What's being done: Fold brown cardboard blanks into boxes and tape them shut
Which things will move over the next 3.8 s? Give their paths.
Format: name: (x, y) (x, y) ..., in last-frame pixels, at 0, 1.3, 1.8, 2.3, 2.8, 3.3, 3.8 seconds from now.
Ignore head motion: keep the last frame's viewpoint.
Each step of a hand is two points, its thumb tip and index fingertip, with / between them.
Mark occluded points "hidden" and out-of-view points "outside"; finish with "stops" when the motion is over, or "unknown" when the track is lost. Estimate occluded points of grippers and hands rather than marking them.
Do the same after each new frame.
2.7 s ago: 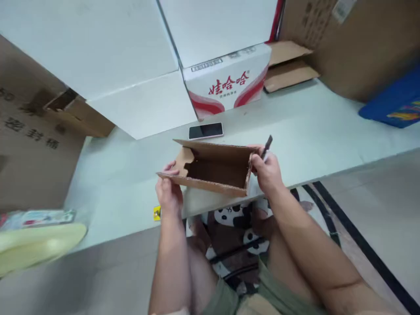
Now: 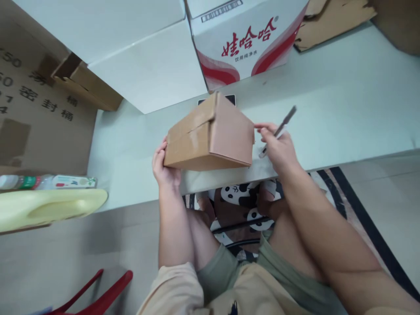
small brown cardboard box: (209, 136) (203, 158) (210, 160) (217, 151) (219, 153) (211, 153) (203, 141)
white utility knife: (277, 133) (265, 166) (286, 167) (300, 197) (362, 210) (273, 147) (255, 147)
left hand: (163, 149)/(166, 145) (194, 167)/(203, 151) (214, 181)/(211, 158) (228, 167)/(223, 154) (231, 169)/(223, 155) (207, 175)/(199, 157) (174, 173)/(172, 152)
right hand: (259, 126)/(254, 128) (242, 149)/(233, 152) (278, 149)/(272, 132) (254, 171)/(243, 170) (287, 168)/(270, 173) (272, 151)/(265, 130) (244, 164)/(238, 145)

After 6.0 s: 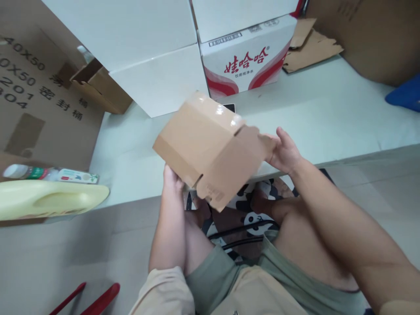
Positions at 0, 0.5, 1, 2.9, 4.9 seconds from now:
small brown cardboard box: (211, 151) (233, 150) outside (310, 52) (310, 52)
white utility knife: (252, 143) (252, 143) (252, 143) (237, 157) hidden
right hand: (269, 126)/(255, 139) (276, 147)/(279, 154) (417, 44)/outside (246, 148)/(249, 142) unknown

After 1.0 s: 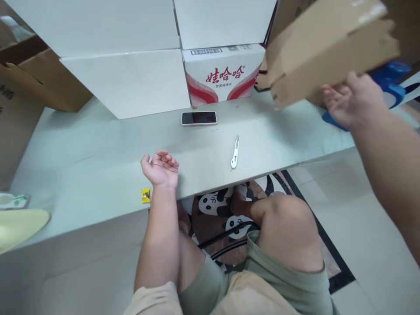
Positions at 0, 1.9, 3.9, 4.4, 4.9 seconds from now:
small brown cardboard box: (328, 51) (273, 77) stops
small brown cardboard box: (47, 81) (47, 81) hidden (140, 149) (135, 152)
small brown cardboard box: hidden outside hidden (60, 147) (60, 147)
white utility knife: (235, 153) (222, 164) hidden (38, 105) (148, 155)
left hand: (145, 153)/(162, 155) (83, 192)/(89, 192) (78, 212)/(79, 217) (72, 198)/(84, 198) (113, 167)/(109, 157)
right hand: (342, 83)/(349, 81) (229, 155)/(231, 149) unknown

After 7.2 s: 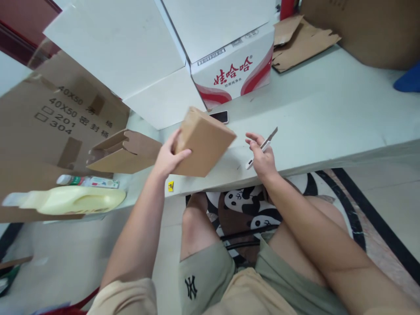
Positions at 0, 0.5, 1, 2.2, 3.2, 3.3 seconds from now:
small brown cardboard box: (202, 143) (225, 146) (221, 157) (221, 151) (223, 147) (219, 149)
white utility knife: (261, 149) (262, 151) (273, 142) (256, 155) (266, 144) (261, 147)
left hand: (193, 151)/(184, 130) (213, 159)/(216, 158) (217, 141)/(219, 130) (219, 127)/(221, 128) (211, 142)/(211, 140) (226, 152)/(221, 147)
right hand: (249, 140)/(244, 135) (245, 148)/(237, 143) (261, 129)/(255, 137) (239, 153)/(234, 152) (252, 136)/(252, 133) (244, 143)/(245, 138)

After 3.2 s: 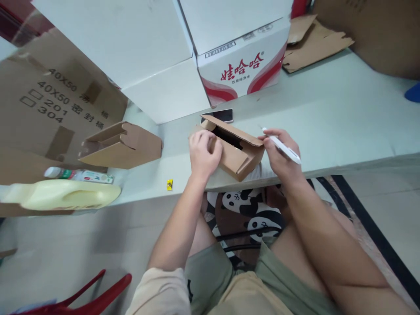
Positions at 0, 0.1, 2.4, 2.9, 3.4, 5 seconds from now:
white utility knife: (282, 147) (276, 150) (254, 142) stops
left hand: (218, 140)/(217, 139) (233, 152)/(228, 146) unknown
right hand: (265, 138)/(263, 134) (256, 144)/(255, 138) (242, 164)/(238, 149) (248, 147)/(243, 150) (250, 148)/(248, 141) unknown

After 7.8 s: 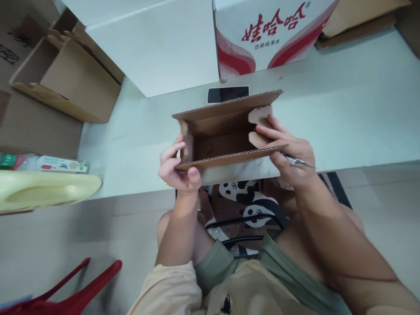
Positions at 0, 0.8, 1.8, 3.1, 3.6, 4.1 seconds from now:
small brown cardboard box: (228, 132) (229, 139) (209, 112) (221, 133) stops
white utility knife: (295, 161) (290, 142) (269, 170) (263, 134) (272, 132) (274, 137)
left hand: (191, 161)/(171, 163) (198, 151)/(174, 121) (178, 140)/(193, 133) (215, 154)/(220, 134) stops
right hand: (268, 155)/(259, 156) (263, 139)/(267, 113) (255, 170)/(246, 132) (264, 141)/(265, 139) (273, 137)/(277, 129) (284, 134)/(276, 134)

